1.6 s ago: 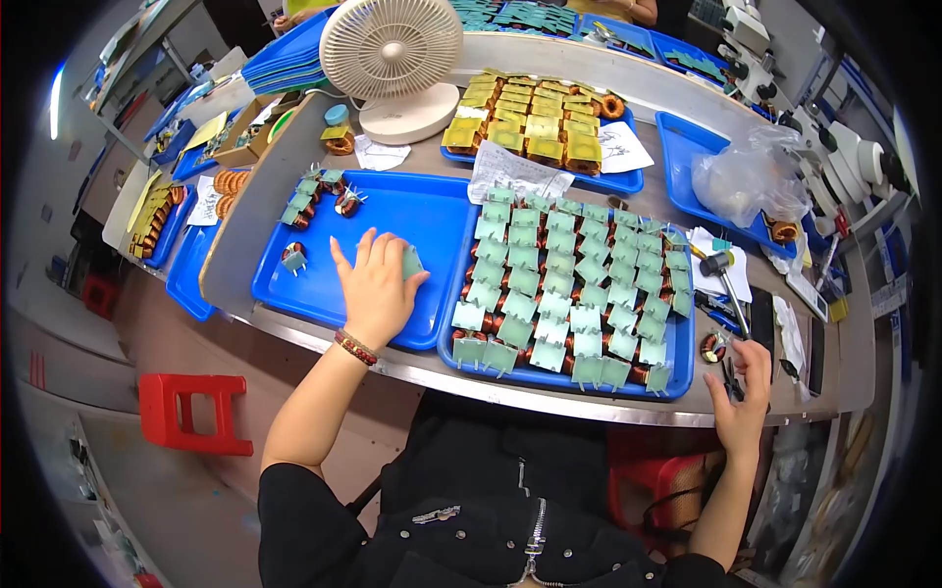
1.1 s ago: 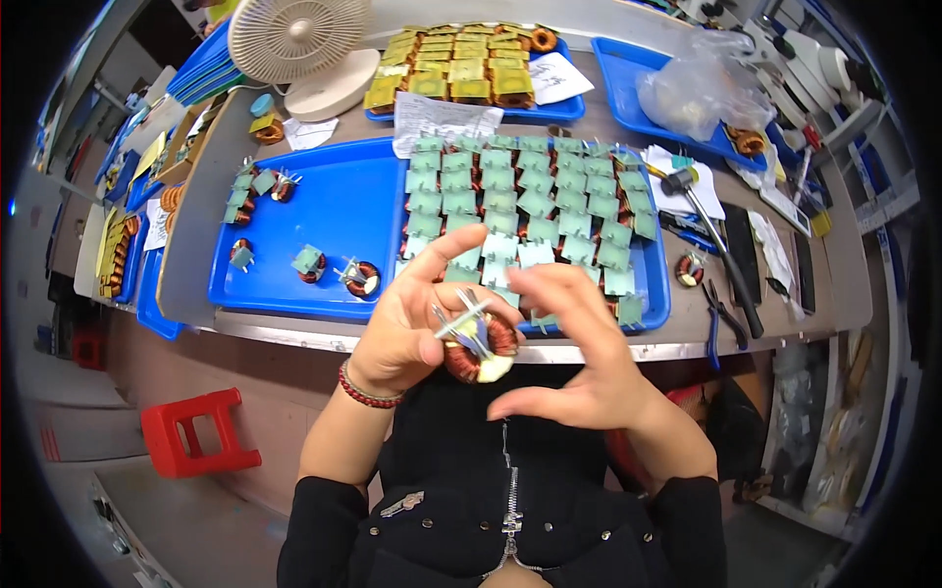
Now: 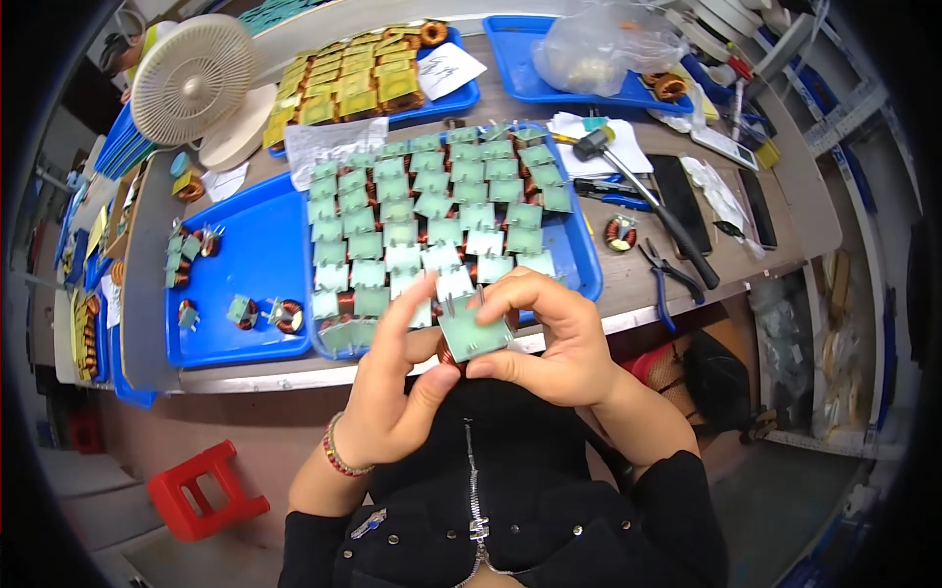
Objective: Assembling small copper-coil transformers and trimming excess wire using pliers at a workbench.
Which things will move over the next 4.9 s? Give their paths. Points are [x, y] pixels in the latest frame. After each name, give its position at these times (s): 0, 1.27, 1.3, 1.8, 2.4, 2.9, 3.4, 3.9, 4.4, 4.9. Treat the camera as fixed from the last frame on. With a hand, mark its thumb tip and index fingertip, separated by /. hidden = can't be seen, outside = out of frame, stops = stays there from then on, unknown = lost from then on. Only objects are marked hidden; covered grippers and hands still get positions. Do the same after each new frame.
copper coil with green base: [473, 329] [525, 305] stops
copper coil with green base: [286, 315] [379, 339] [385, 347] [426, 369] [437, 311] [493, 341] [600, 260] [565, 256] [569, 248] [569, 248]
copper coil with green base: [243, 312] [243, 312] [243, 312] [243, 312] [243, 312] [243, 312] [243, 312] [240, 321] [430, 345] [450, 343]
left hand: [455, 369]/[437, 280] [362, 362]/[376, 277] [376, 374]/[390, 273] [431, 409]/[356, 197] [451, 337]/[422, 245] [470, 375]/[457, 267] [253, 322]/[229, 293] [247, 322]/[227, 297] [422, 354]/[396, 252] [465, 374]/[427, 285]
right hand: [477, 391]/[480, 313] [502, 326]/[489, 259] [478, 351]/[453, 276] [460, 375]/[425, 328] [462, 322]/[463, 304] [505, 405]/[518, 323] [595, 278]/[602, 238] [573, 278]/[565, 236] [479, 405]/[475, 295] [478, 362]/[456, 327]

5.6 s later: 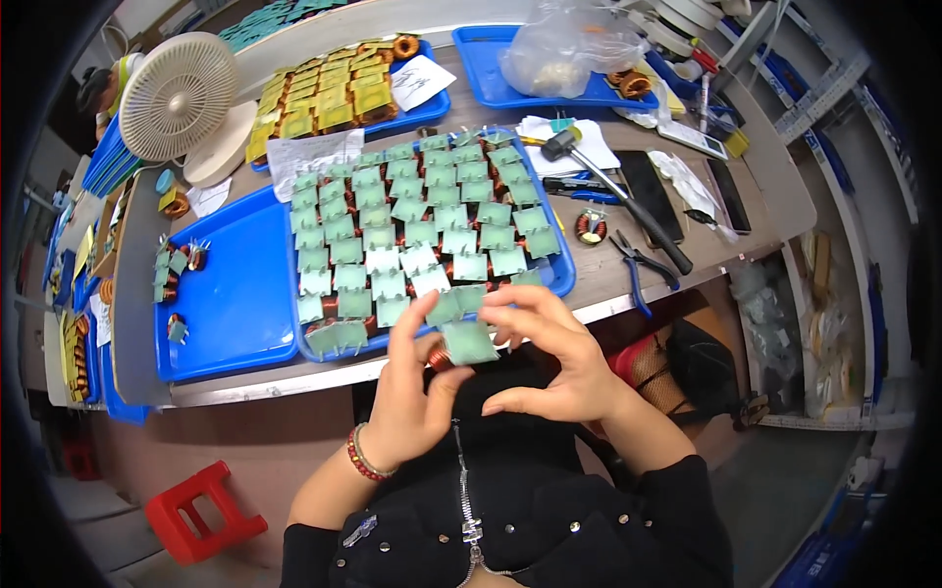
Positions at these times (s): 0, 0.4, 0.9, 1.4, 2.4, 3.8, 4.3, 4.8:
blue-handled pliers: [636, 263] [636, 263] [636, 263] [636, 263] [636, 263] [636, 263] [650, 299] [502, 364]
copper coil with green base: [464, 347] [585, 272] [553, 260] [543, 268] stops
copper coil with green base: [177, 329] [177, 329] [177, 329] [178, 321] [441, 333] [442, 335] [417, 333] [410, 348]
left hand: [465, 371]/[442, 299] [531, 325]/[546, 285] [489, 330]/[492, 288] [188, 321]/[168, 319] [412, 348]/[407, 294] [391, 330]/[446, 268] [367, 324]/[406, 283] [372, 355]/[402, 297]
right hand: [486, 404]/[484, 319] [588, 291]/[589, 256] [577, 272]/[549, 239] [595, 291]/[589, 221] [446, 381]/[448, 271] [650, 277]/[665, 247] [623, 326]/[645, 278] [533, 389]/[521, 341]

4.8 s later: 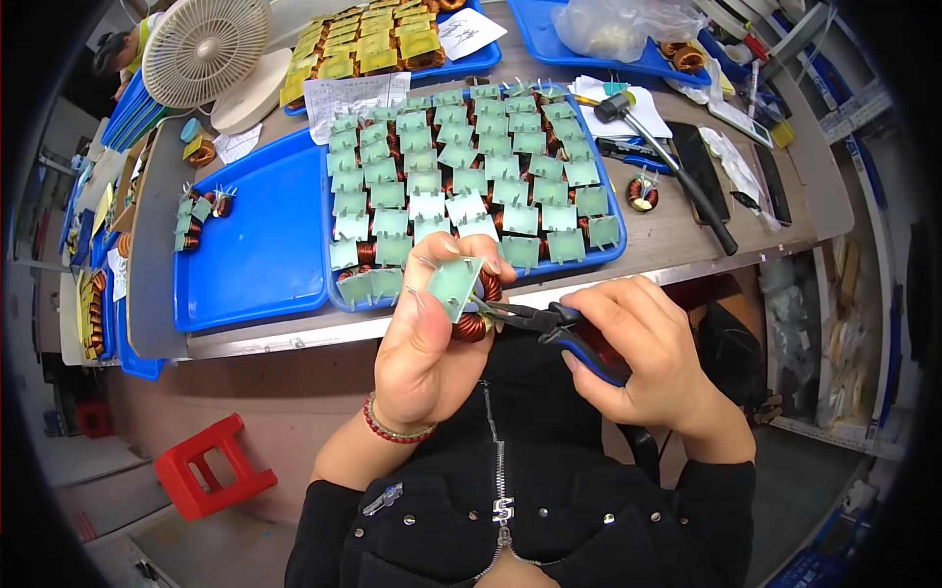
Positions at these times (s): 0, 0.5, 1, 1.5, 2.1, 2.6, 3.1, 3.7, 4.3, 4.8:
blue-handled pliers: [553, 325] [526, 328] [718, 267] [724, 263] [709, 240] [684, 236] [580, 259] [475, 293] [504, 264] [519, 130]
copper coil with green base: [465, 297] [437, 282] [453, 280] [411, 233] [423, 169] stops
copper coil with green base: [222, 203] [222, 203] [222, 203] [222, 203] [222, 203] [255, 215] [330, 241] [427, 288] [439, 269] [490, 152]
left hand: [422, 302]/[457, 240] [409, 303]/[421, 238] [390, 241]/[476, 210] [412, 226]/[412, 179] [364, 146]/[351, 111] [242, 204]/[242, 185] [302, 257]/[318, 190] [443, 306]/[435, 234] [386, 280]/[402, 214] [229, 222]/[208, 202]
right hand: [582, 355]/[578, 300] [559, 364]/[550, 308] [695, 302]/[700, 238] [685, 296]/[710, 243] [686, 269]/[701, 221] [658, 263]/[673, 214] [510, 330]/[550, 232] [453, 326]/[464, 263] [457, 312]/[474, 235] [503, 173]/[520, 117]

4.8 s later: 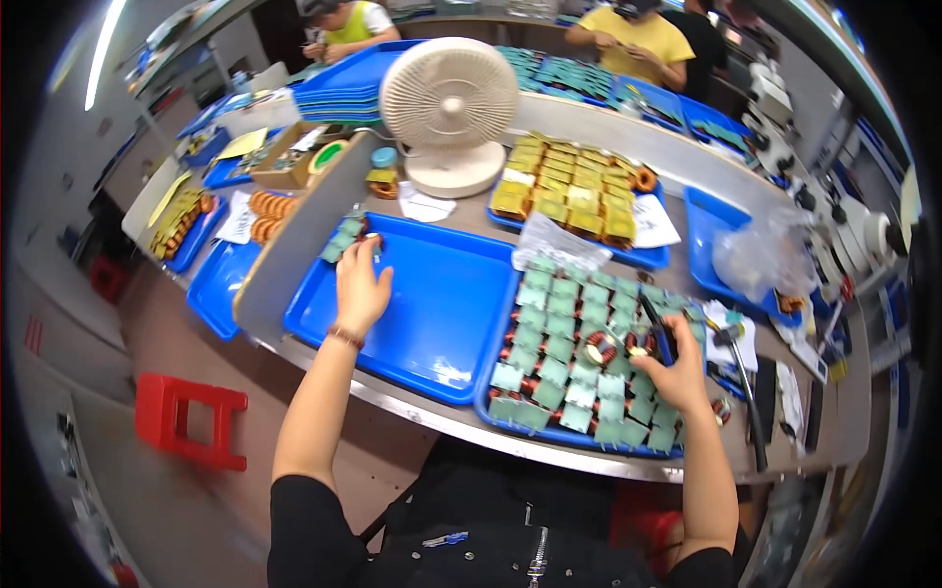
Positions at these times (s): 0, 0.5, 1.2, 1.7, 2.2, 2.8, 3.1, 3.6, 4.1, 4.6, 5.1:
blue-handled pliers: [659, 332] [711, 348] [640, 420] [630, 444] [586, 447] [629, 434] [626, 418] [711, 345] [701, 348] [593, 417] [621, 441]
copper coil with green base: [374, 247] [393, 258] [548, 409] [602, 439] [586, 415] [595, 431] [599, 426] [682, 349] [668, 348] stops
copper coil with green base: [334, 254] [334, 254] [334, 254] [334, 254] [334, 254] [334, 254] [334, 254] [334, 254] [327, 261] [568, 409] [595, 437]
left hand: [385, 270]/[376, 241] [393, 254]/[394, 232] [513, 398]/[539, 334] [569, 434]/[573, 370] [584, 439]/[582, 373] [565, 429]/[586, 374] [571, 425]/[587, 374] [387, 295]/[366, 268] [332, 266]/[324, 253] [556, 412]/[545, 338] [582, 436]/[586, 375]
right hand: [636, 361]/[664, 323] [675, 383]/[704, 347] [571, 467]/[626, 403] [572, 469]/[622, 425] [573, 447]/[605, 419] [575, 470]/[618, 417] [585, 465]/[617, 400] [681, 365]/[705, 336] [678, 376]/[704, 336] [549, 456]/[586, 385] [567, 468]/[601, 416]

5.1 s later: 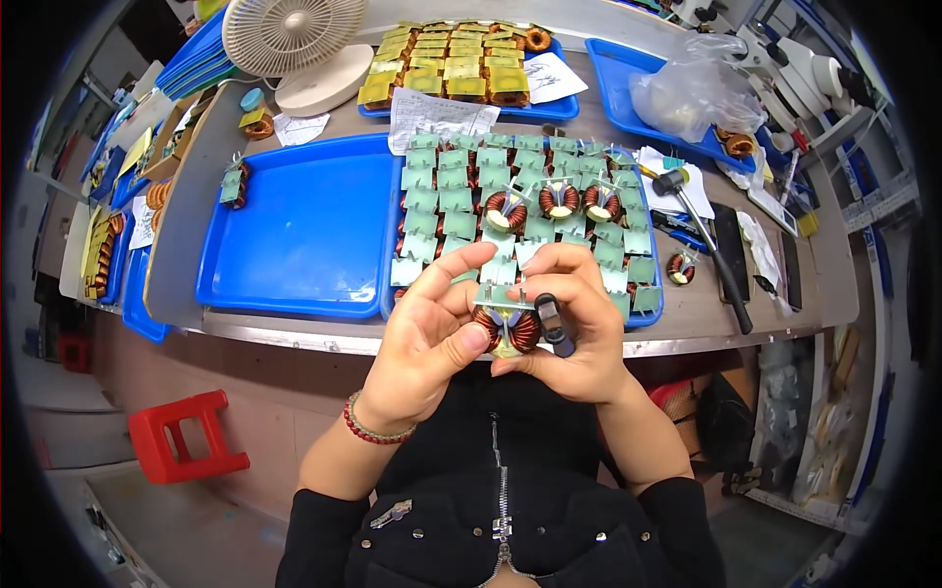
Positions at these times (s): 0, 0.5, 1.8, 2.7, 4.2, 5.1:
blue-handled pliers: [552, 323] [486, 355] [536, 329] [546, 321] [599, 237] [683, 259]
copper coil with green base: [506, 323] [486, 298] [446, 290] [439, 288] [464, 189] [477, 182]
copper coil with green base: [233, 196] [233, 196] [233, 196] [233, 196] [233, 196] [233, 171]
left hand: [490, 326]/[486, 246] [495, 337]/[462, 240] [419, 304]/[425, 238] [404, 291]/[422, 237] [480, 207]/[437, 129] [249, 167]/[221, 176]
right hand: [492, 370]/[512, 294] [493, 335]/[488, 295] [546, 367]/[556, 304] [551, 372]/[559, 304] [545, 276]/[590, 205] [632, 281]/[669, 230]

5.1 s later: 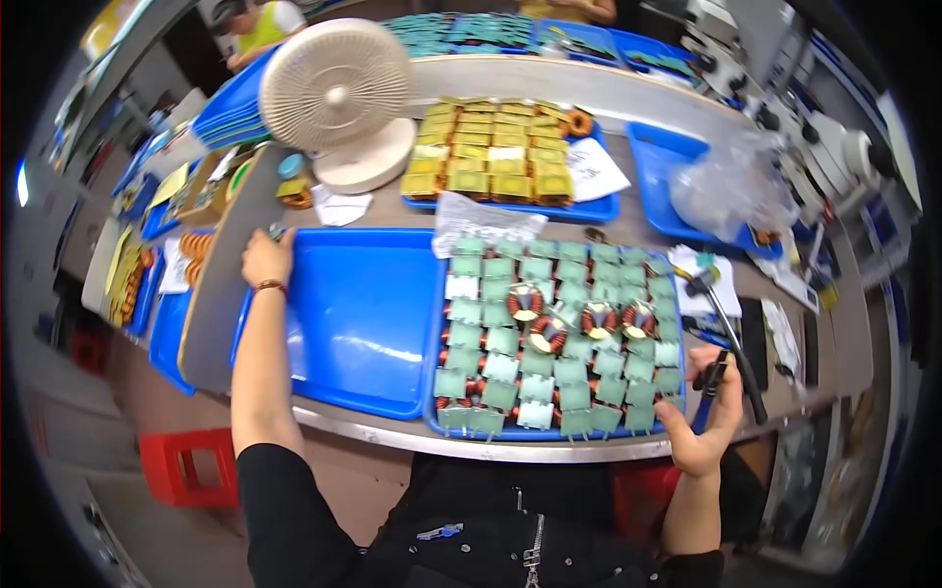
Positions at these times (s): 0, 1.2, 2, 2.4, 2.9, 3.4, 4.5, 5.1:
blue-handled pliers: [709, 388] [580, 462] [541, 480] [626, 457] [633, 459] [650, 441] [621, 356] [551, 467]
copper coil with green base: [275, 235] [528, 486] [549, 446] [535, 456] [538, 458] [544, 439] [603, 372] [604, 387]
copper coil with green base: [370, 370] [370, 370] [370, 370] [370, 370] [370, 370] [370, 370] [359, 352] [505, 486]
left hand: [291, 232]/[261, 236] [483, 468]/[519, 370] [543, 457]/[540, 385] [500, 455]/[522, 372] [501, 457]/[514, 365] [509, 436]/[527, 361] [359, 358]/[359, 319] [482, 488]/[484, 328]
right hand: [661, 406]/[700, 361] [518, 496]/[560, 449] [550, 466]/[557, 452] [607, 478]/[640, 435] [607, 487]/[639, 442] [614, 471]/[650, 424] [606, 392]/[626, 344] [516, 488]/[544, 445]

